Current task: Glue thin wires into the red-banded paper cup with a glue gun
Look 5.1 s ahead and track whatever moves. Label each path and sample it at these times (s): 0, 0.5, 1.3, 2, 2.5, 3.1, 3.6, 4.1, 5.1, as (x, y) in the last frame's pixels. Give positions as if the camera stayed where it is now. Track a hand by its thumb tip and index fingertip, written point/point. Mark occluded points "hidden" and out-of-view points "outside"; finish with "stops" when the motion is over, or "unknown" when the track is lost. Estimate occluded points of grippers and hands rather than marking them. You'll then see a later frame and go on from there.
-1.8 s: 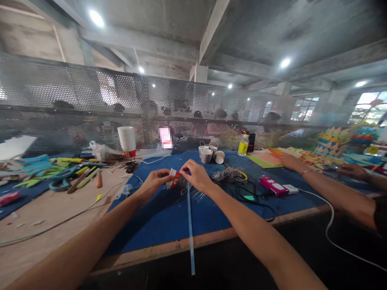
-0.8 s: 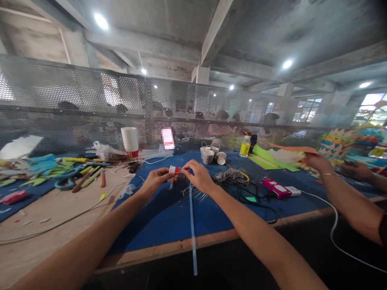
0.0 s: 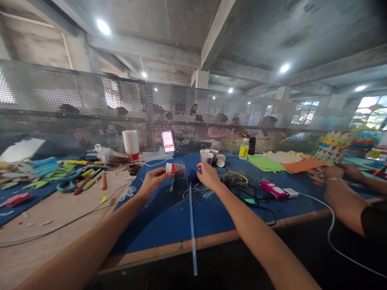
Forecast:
red-banded paper cup wrapped with twine: (175, 170) (175, 169) (172, 167) (168, 165) stops
blue glue gun with long glue stick: (193, 176) (193, 176) (200, 159) (185, 166) (184, 167) stops
right hand: (199, 171)/(198, 167) (199, 179)/(199, 174) (196, 163)/(197, 162) (182, 173)/(188, 175) (181, 174)/(188, 174) stops

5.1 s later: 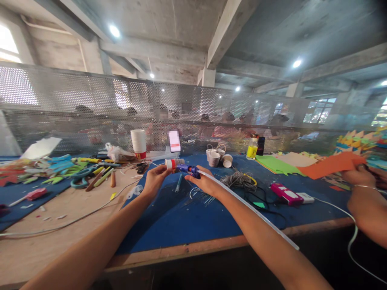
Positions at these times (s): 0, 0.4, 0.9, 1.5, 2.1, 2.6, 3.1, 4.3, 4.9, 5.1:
blue glue gun with long glue stick: (190, 171) (190, 171) (190, 170) (191, 170) (191, 169) (192, 169) (192, 168) (199, 165) (204, 174) (204, 177)
right hand: (186, 177)/(195, 177) (186, 177)/(194, 177) (186, 177)/(195, 177) (187, 176)/(195, 176) (188, 175)/(196, 176) (188, 175)/(196, 175) (188, 174)/(195, 174) (202, 171)/(203, 165) (206, 181)/(210, 174) (209, 178)/(208, 171)

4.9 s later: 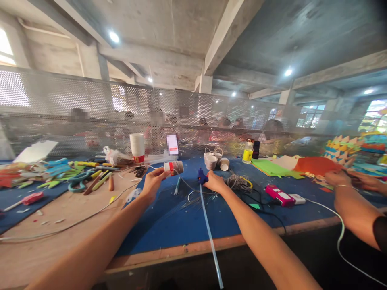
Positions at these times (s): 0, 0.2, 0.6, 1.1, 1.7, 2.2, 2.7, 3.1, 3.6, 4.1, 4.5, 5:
red-banded paper cup wrapped with twine: (173, 168) (174, 168) (178, 169) (183, 174) (185, 177) stops
left hand: (171, 171)/(171, 170) (172, 171)/(172, 171) (176, 172)/(177, 172) (182, 177)/(183, 176) (184, 180)/(185, 180) (184, 180)/(186, 179) (183, 179)/(184, 180) (182, 180)/(184, 180) stops
right hand: (204, 184)/(207, 177) (207, 181)/(206, 174) (181, 184)/(184, 180) (189, 173)/(189, 174) stops

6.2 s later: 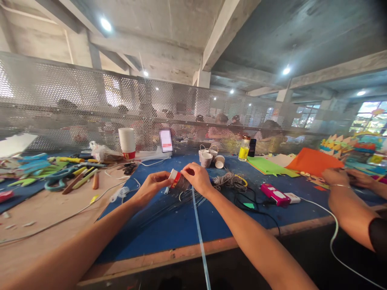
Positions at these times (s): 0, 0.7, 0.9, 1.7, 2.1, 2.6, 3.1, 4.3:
left hand: (174, 181)/(177, 182) (174, 181)/(177, 182) (175, 180)/(177, 182) (175, 181)/(177, 183) (175, 181)/(176, 183) (172, 176)/(174, 176) (167, 171)/(171, 174) (170, 173)/(174, 176)

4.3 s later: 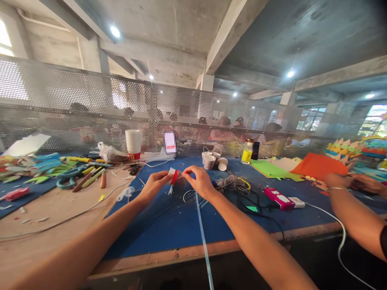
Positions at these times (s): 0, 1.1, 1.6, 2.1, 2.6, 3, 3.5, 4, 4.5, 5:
red-banded paper cup wrapped with twine: (177, 176) (173, 174) (170, 172) (171, 172) (170, 170) stops
blue glue gun with long glue stick: hidden (198, 180) (198, 166) (201, 162) (190, 168) (186, 170) stops
left hand: (175, 174)/(179, 177) (169, 171)/(170, 176) (167, 169)/(169, 173) (167, 170)/(171, 170) (169, 171)/(171, 169) stops
right hand: (184, 174)/(183, 175) (204, 182)/(203, 179) (203, 171)/(202, 165) (196, 166)/(197, 165) (185, 174)/(186, 175) (182, 176)/(186, 177) stops

